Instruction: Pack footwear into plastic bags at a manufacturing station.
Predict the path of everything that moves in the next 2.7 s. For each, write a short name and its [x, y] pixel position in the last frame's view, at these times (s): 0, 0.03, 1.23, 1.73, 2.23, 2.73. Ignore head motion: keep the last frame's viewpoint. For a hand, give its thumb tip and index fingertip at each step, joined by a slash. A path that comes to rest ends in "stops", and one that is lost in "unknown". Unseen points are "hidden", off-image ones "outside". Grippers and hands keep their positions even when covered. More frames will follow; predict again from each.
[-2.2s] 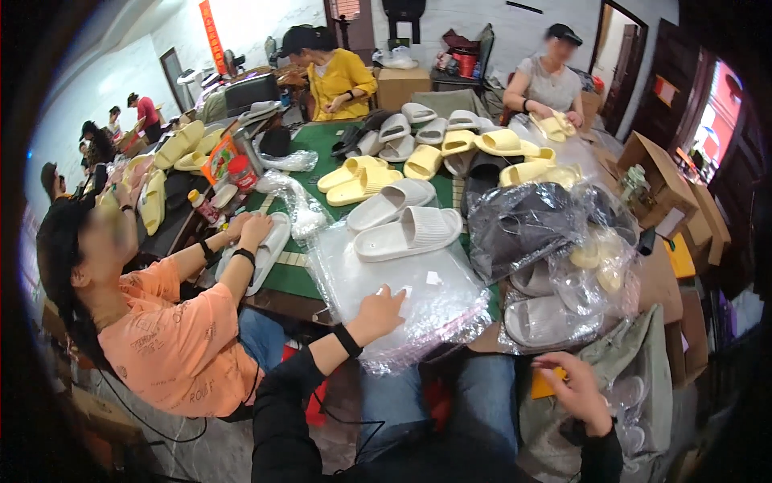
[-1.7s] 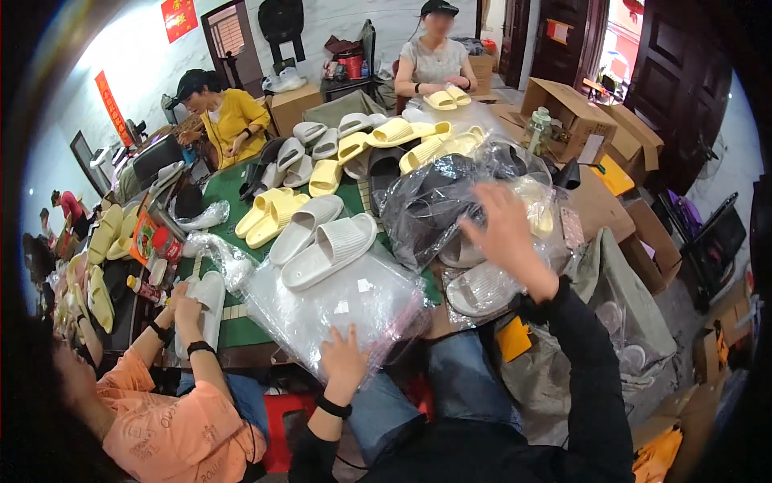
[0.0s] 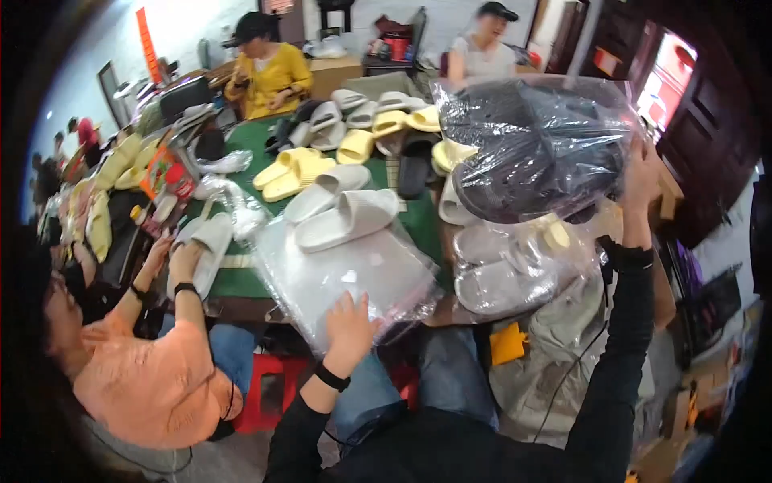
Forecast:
black slippers in clear plastic bag: [537, 150] [543, 155] [611, 360] [597, 355] hidden hidden
left hand: [379, 321]/[364, 292] [381, 322]/[367, 292] [542, 367]/[560, 364] [554, 373]/[564, 369] [574, 379]/[575, 376] [575, 382]/[579, 378]
right hand: [638, 136]/[633, 142] [650, 143]/[642, 148] [645, 370]/[645, 367] [601, 320]/[600, 316] [530, 258]/[528, 253] [537, 273]/[537, 267]

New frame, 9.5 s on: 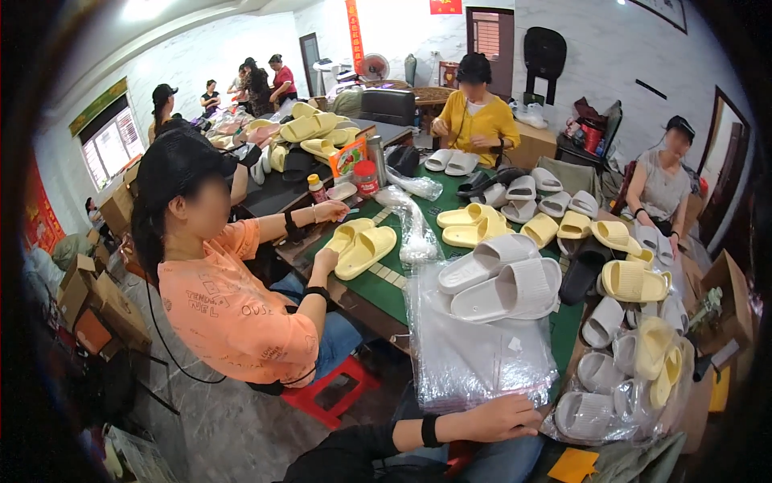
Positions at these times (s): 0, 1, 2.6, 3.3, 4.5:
left hand: [529, 434]/[539, 419] outside/[190, 470] unknown

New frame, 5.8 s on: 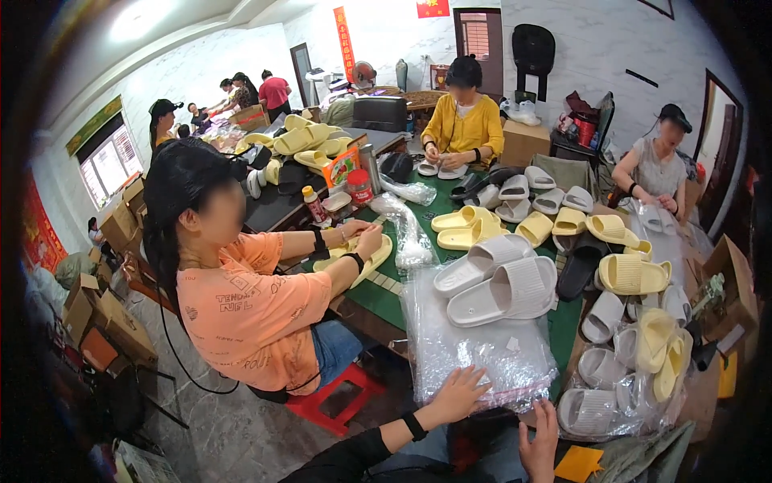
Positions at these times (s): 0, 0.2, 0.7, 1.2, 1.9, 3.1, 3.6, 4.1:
right hand: [524, 428]/[537, 405] [524, 424]/[538, 403] [520, 423]/[537, 402] [524, 412]/[540, 388] [491, 396]/[507, 373] [650, 349]/[694, 342] [663, 354]/[674, 344] [632, 379]/[654, 369]

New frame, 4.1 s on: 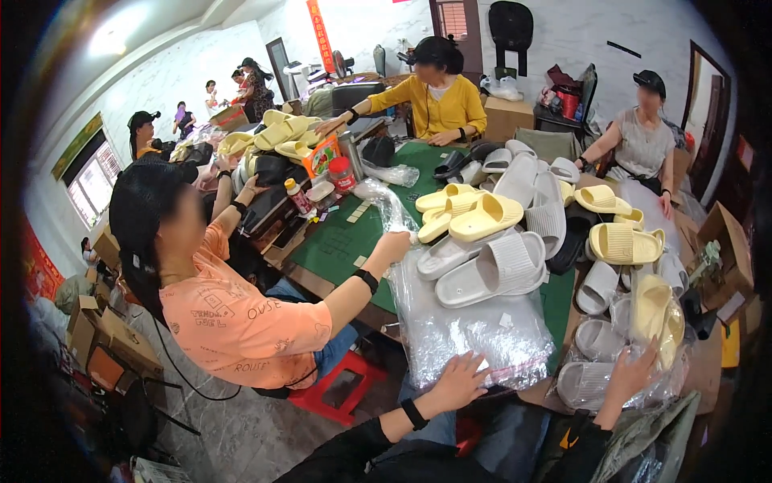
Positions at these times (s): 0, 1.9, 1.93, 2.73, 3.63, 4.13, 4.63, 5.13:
right hand: [632, 351]/[654, 340] [610, 376]/[642, 345] unknown

